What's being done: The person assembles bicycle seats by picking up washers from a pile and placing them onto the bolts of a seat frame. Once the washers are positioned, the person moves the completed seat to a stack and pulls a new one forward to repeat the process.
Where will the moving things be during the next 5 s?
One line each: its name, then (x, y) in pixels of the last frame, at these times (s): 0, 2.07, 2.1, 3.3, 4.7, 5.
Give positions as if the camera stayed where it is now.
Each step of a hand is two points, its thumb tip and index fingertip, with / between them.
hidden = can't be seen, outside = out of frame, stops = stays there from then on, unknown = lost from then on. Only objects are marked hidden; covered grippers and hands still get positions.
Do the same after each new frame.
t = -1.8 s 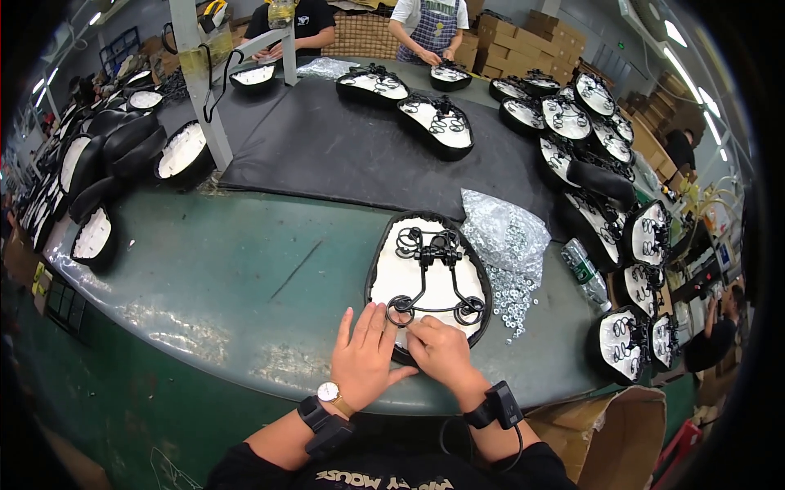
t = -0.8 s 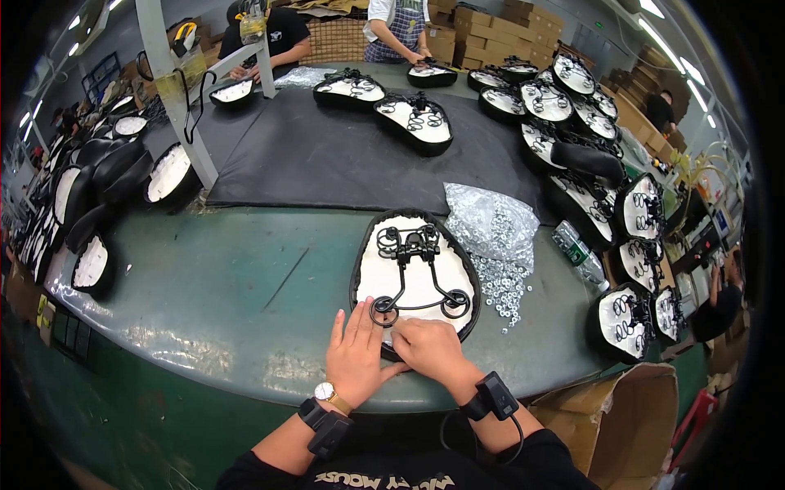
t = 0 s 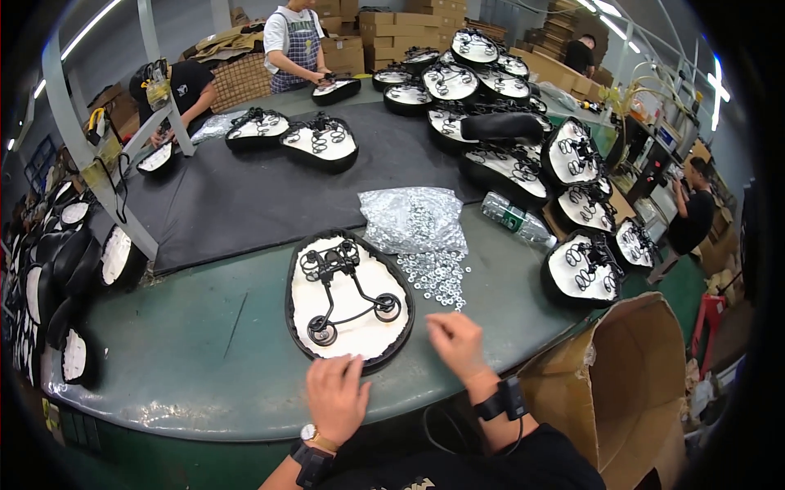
black bicycle seat with white underside and springs: (348, 300) (292, 320) (291, 321) (291, 305) (293, 302) (302, 316)
left hand: (367, 387)/(359, 359) (301, 392)/(294, 364) (303, 392)/(294, 365) (304, 369)/(283, 343) (296, 380)/(252, 356) (269, 372)/(241, 355)
right hand: (430, 325)/(429, 318) (318, 354)/(312, 346) (318, 353)/(311, 345) (307, 370)/(290, 339) (351, 258)/(349, 238) (376, 313)/(366, 285)

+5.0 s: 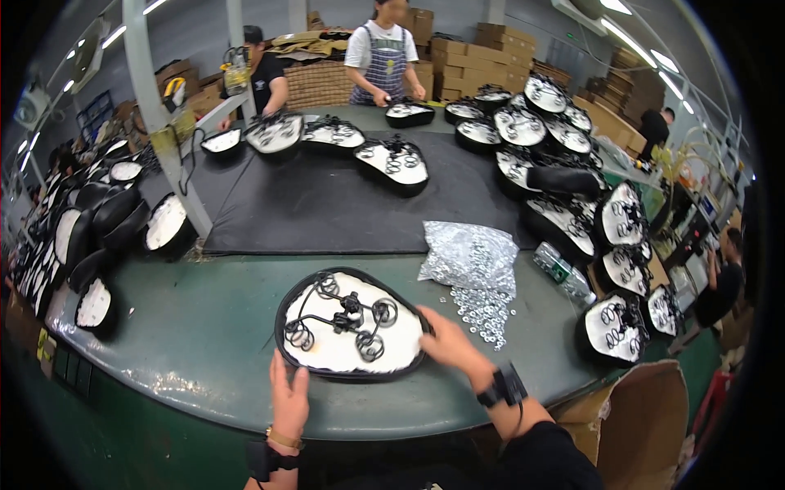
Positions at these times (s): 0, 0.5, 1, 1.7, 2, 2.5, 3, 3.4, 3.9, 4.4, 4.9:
black bicycle seat with white underside and springs: (350, 325) (375, 334) (379, 333) (377, 327) stops
small silver washer: hidden hidden (448, 370) hidden hidden hidden hidden hidden (414, 359) (401, 381) (415, 367)
left hand: (303, 371)/(277, 349) (319, 341)/(315, 324) (392, 415)/(390, 406) (410, 403)/(395, 356) (414, 406)/(399, 357) (419, 398)/(404, 351) (416, 395)/(406, 351) (413, 395)/(397, 356) (392, 393)/(386, 360) (384, 394)/(385, 389) (398, 390)/(388, 370)
right hand: (421, 336)/(416, 307) (479, 339)/(485, 332) (451, 373)/(454, 370) (417, 364)/(418, 356) (411, 360)/(414, 354) (409, 356)/(412, 351) (405, 374)/(408, 355) (404, 377)/(401, 353) (419, 368)/(419, 360) (405, 385)/(406, 379) (420, 368)/(420, 360)

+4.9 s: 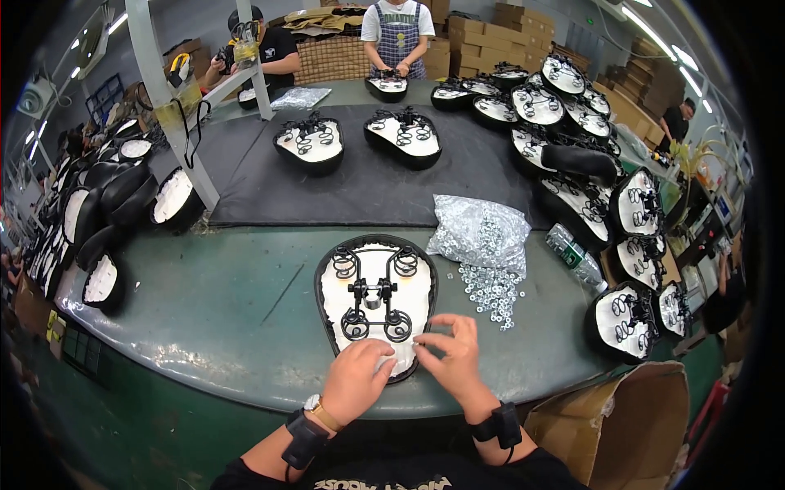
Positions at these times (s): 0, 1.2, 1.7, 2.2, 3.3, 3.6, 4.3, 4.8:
left hand: (395, 369)/(386, 347) (419, 373)/(401, 331) (418, 371)/(398, 333) (417, 372)/(402, 331) (416, 370)/(400, 334) (415, 372)/(401, 333) (406, 375)/(393, 331) (407, 380)/(390, 330)
right hand: (419, 347)/(420, 339) (411, 348)/(411, 331) (400, 361)/(408, 330) (405, 361)/(410, 334) (403, 356)/(406, 328) (405, 359)/(411, 338) (399, 358)/(408, 340) (460, 330)/(463, 313)

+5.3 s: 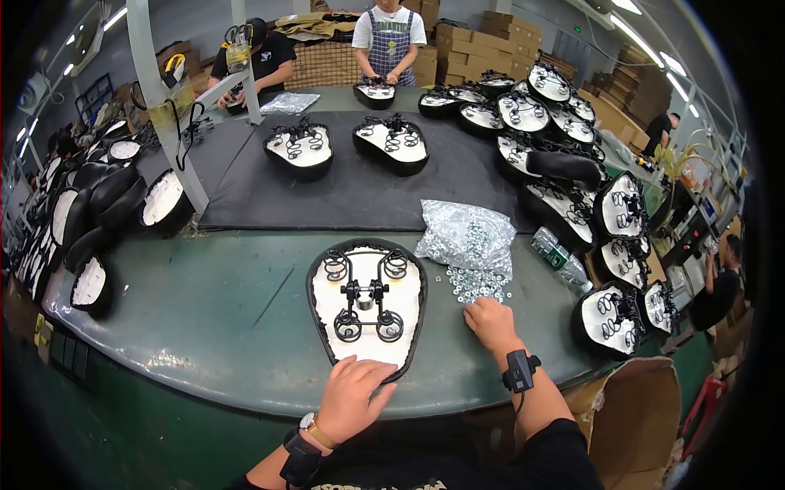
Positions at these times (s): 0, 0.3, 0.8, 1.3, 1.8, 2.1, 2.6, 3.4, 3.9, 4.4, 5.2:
small silver washer: hidden (409, 357) (355, 366) (353, 341) hidden hidden hidden hidden hidden hidden hidden
left hand: (393, 388)/(394, 367) (380, 383)/(384, 371) (353, 373)/(349, 366) (347, 345)/(343, 342) (350, 340)/(346, 333) (346, 339)/(341, 328) (344, 339)/(346, 327) (345, 334)/(349, 324) (348, 329)/(350, 321) (352, 328)/(351, 318) (363, 354)/(347, 325)
right hand: (468, 314)/(468, 311) (412, 355)/(412, 355) (365, 366)/(364, 371) (362, 351)/(358, 337) (363, 344)/(360, 337) (365, 350)/(357, 335) (363, 354)/(356, 327) (364, 353)/(358, 329) (364, 351)/(357, 330) (367, 345)/(352, 321) (367, 347)/(356, 322)

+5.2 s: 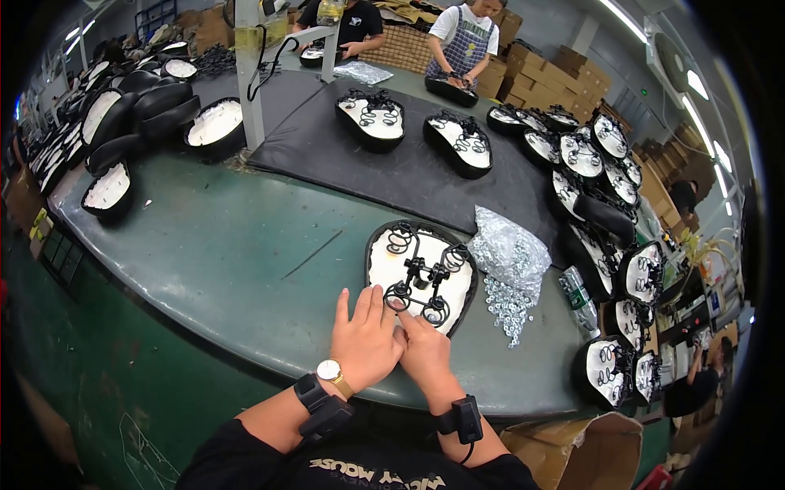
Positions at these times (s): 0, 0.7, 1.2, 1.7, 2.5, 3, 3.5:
black bicycle seat with white underside and springs: (420, 283) (420, 283) (420, 283) (420, 283) (435, 298) (628, 319) (628, 317)
left hand: (397, 334)/(390, 302) (379, 334)/(389, 298) (376, 330)/(386, 296) (377, 328)/(388, 300) (373, 320)/(376, 292) (407, 355)/(414, 347) (403, 359)/(410, 354)
right hand: (397, 328)/(395, 301) (398, 327)/(397, 310) (395, 325)/(394, 310) (389, 323)/(391, 310) (416, 354)/(425, 330) (603, 337)/(606, 340) (606, 325)/(621, 343)

